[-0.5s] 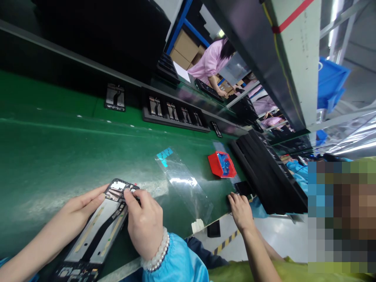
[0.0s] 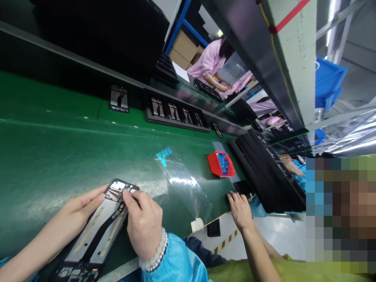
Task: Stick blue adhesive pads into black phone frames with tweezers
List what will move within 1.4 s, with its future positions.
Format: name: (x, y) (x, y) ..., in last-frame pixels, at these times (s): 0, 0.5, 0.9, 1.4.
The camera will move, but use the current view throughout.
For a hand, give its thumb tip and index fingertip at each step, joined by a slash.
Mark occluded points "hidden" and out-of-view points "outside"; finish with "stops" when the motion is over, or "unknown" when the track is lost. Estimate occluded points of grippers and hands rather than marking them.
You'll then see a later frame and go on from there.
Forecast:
right hand: (131, 201)/(123, 192) (130, 202)/(121, 194) (139, 200)/(128, 195) (140, 201)/(129, 198)

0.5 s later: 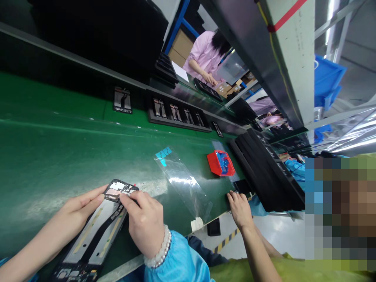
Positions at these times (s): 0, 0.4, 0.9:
right hand: (129, 202)/(120, 194) (138, 200)/(127, 195) (139, 201)/(128, 198)

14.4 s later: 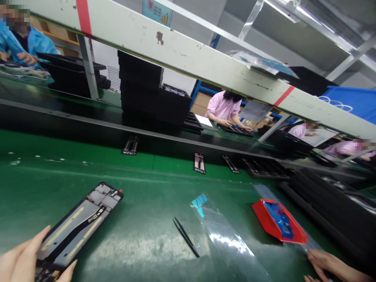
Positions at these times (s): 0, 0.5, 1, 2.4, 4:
blue adhesive pad: (200, 211) (200, 211) (200, 211) (204, 211) (164, 242)

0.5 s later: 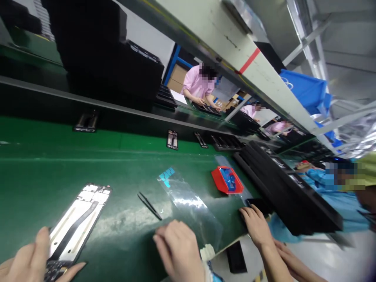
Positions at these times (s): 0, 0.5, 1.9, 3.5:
blue adhesive pad: (166, 183) (166, 183) (167, 182) (120, 217)
right hand: (211, 218)/(198, 215) (187, 180)/(189, 177) (176, 178)/(176, 171) (126, 217)/(126, 215)

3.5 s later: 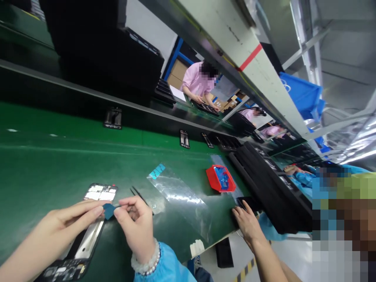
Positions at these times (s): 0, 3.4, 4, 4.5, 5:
black phone frame: (84, 233) (89, 251) stops
blue adhesive pad: (109, 211) (102, 218) (102, 219) stops
right hand: (115, 211)/(116, 209) (108, 213)/(107, 220) (107, 213)/(107, 218) (105, 215)/(104, 219) (105, 220)/(124, 195)

